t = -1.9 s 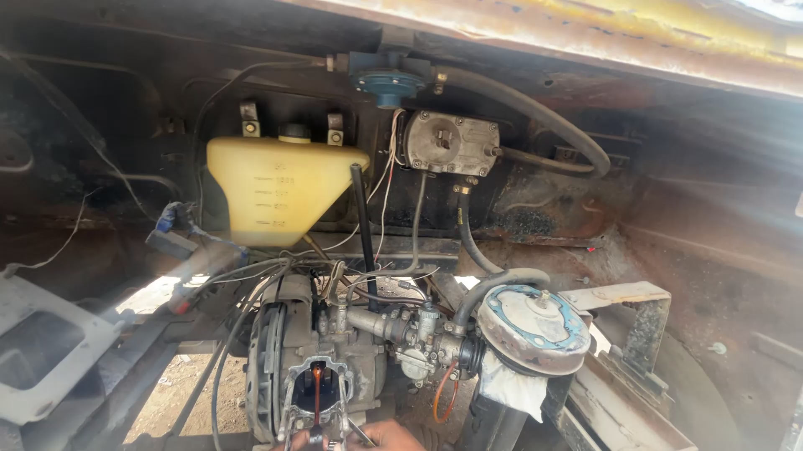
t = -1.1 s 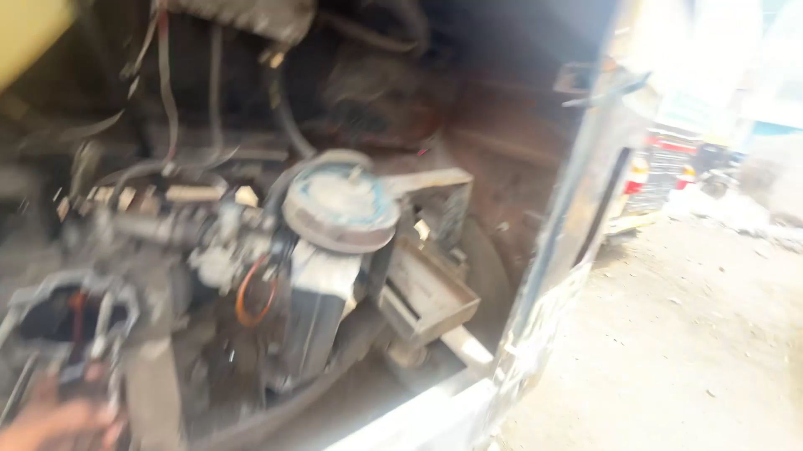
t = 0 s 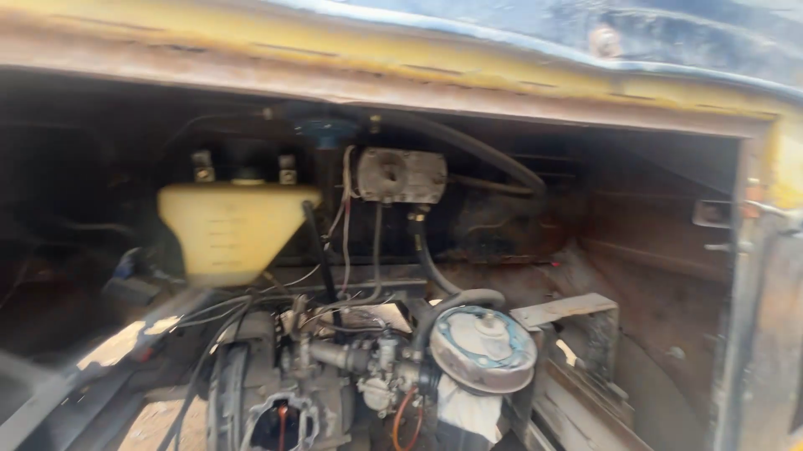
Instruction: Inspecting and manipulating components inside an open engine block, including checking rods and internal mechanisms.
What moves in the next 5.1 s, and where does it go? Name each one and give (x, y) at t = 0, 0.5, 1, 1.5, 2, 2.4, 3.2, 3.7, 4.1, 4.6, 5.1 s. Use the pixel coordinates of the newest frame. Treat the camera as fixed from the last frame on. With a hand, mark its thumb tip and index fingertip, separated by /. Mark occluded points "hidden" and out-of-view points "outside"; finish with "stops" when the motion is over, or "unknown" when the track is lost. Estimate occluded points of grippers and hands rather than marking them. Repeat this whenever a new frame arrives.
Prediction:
yellow-handled metal scraper blade: hidden hidden outside (368, 444) (372, 441) outside outside outside outside outside outside

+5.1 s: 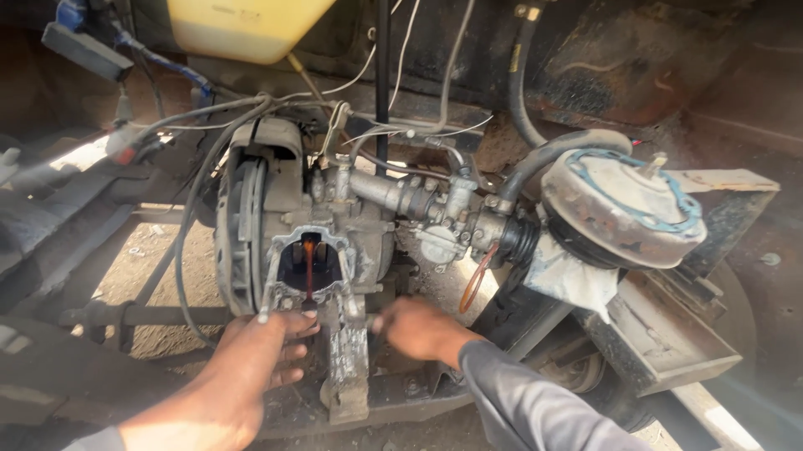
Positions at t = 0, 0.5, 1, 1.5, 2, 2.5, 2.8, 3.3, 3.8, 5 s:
yellow-handled metal scraper blade: (369, 323) (377, 322) (387, 302) (391, 298) (386, 302) (382, 311) (391, 307) (375, 348) (381, 349) (391, 338)
right hand: (376, 345)/(380, 351) (387, 319)/(396, 333) (397, 314)/(402, 325) (402, 312)/(404, 315) (401, 322)/(396, 324) (406, 322)/(395, 326) (422, 315)/(410, 314) (401, 382)/(406, 387) (398, 368)/(386, 366) (421, 341)/(407, 340)

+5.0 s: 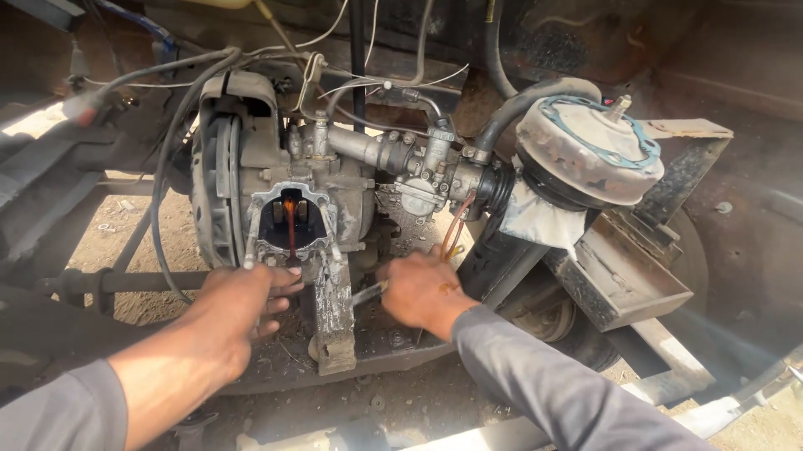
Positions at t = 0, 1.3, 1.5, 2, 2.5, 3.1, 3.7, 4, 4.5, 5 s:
yellow-handled metal scraper blade: (373, 292) (357, 286) (366, 272) (363, 262) (360, 293) (357, 281) (358, 292) (374, 268) (356, 282) (368, 265)
left hand: (289, 278)/(289, 280) (290, 278)/(288, 281) (292, 280)/(289, 282) (292, 278)/(290, 280) (290, 276)/(287, 280) (291, 279)/(294, 283) (279, 268)/(291, 275) (277, 266)/(290, 275) (280, 269)/(291, 274) (281, 254)/(265, 257)
right hand: (401, 293)/(388, 294) (371, 297)/(369, 298) (373, 292)/(377, 295) (382, 292)/(368, 288) (375, 296)/(368, 298) (369, 307)/(363, 298) (373, 280)/(371, 285) (385, 273)/(383, 273) (377, 280)/(369, 278) (396, 270)/(380, 263)

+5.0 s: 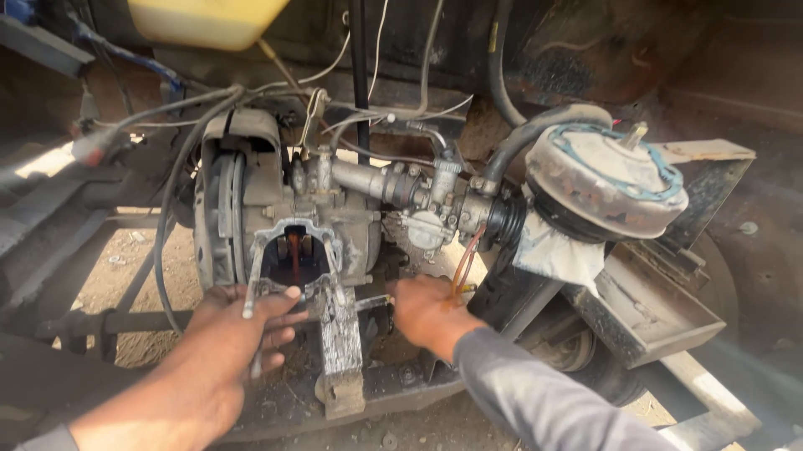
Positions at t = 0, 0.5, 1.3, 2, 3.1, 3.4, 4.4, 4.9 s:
yellow-handled metal scraper blade: (379, 301) (381, 306) (366, 361) (370, 367) (362, 356) (360, 354) (359, 370) (355, 372)
left hand: (288, 298)/(273, 300) (291, 295)/(285, 304) (290, 298)/(287, 307) stops
right hand: (408, 306)/(391, 298) (411, 311)/(389, 297) (380, 348)/(381, 347) (395, 370)/(405, 369) (382, 354)/(390, 346) (399, 352)/(392, 352) (377, 372)/(389, 366) (369, 375)/(391, 367)

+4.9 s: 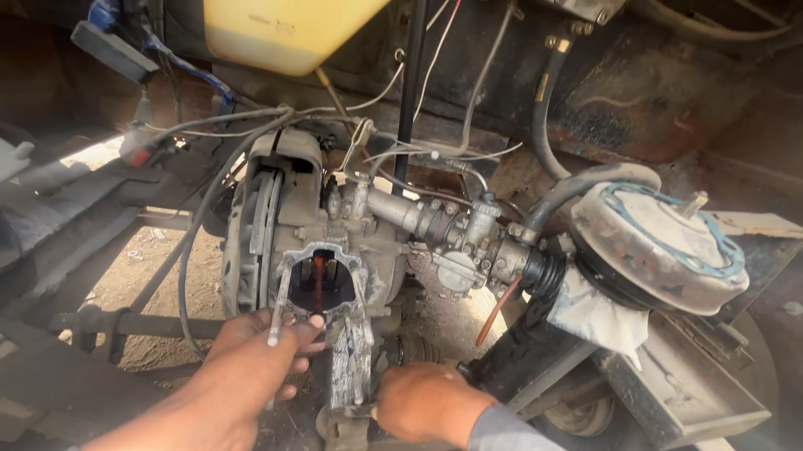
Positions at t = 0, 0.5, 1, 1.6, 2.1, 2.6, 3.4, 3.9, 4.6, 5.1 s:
yellow-handled metal scraper blade: (365, 411) (382, 396) (362, 419) hidden hidden hidden hidden hidden hidden hidden
left hand: (316, 322)/(311, 337) (317, 318)/(309, 332) (313, 317)/(307, 335) (302, 313)/(298, 330) (296, 313)/(283, 329) (298, 316)/(283, 330) (292, 317)/(291, 324) (291, 319)/(288, 327) (287, 324)/(285, 336) (285, 325)/(283, 333)
right hand: (381, 417)/(403, 409) (397, 404)/(415, 391) (378, 420)/(398, 411) (395, 428)/(398, 420) outside/(367, 426) outside/(351, 429) outside/(325, 439) (354, 450)/(342, 440) (356, 441)/(336, 426) (348, 433)/(339, 415)

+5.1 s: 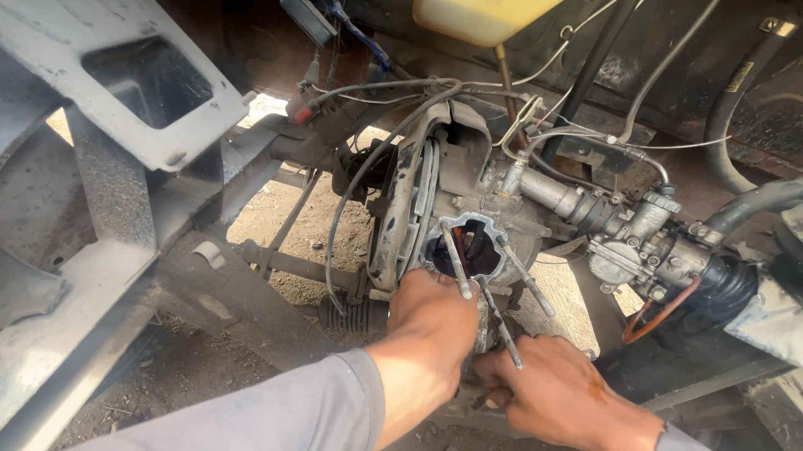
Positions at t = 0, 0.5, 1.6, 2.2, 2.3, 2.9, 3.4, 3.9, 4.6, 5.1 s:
yellow-handled metal scraper blade: hidden hidden hidden (503, 387) (487, 398) (501, 388) (508, 385) (493, 382) (501, 383) (493, 398)
right hand: (499, 401)/(489, 382) (520, 389)/(520, 374) (518, 390)/(518, 363) (513, 395)/(538, 380) (501, 392)/(513, 372) (511, 387)/(520, 360) (514, 383)/(518, 381) (503, 383)/(513, 381) (502, 382)/(514, 374) (505, 394)/(514, 379)

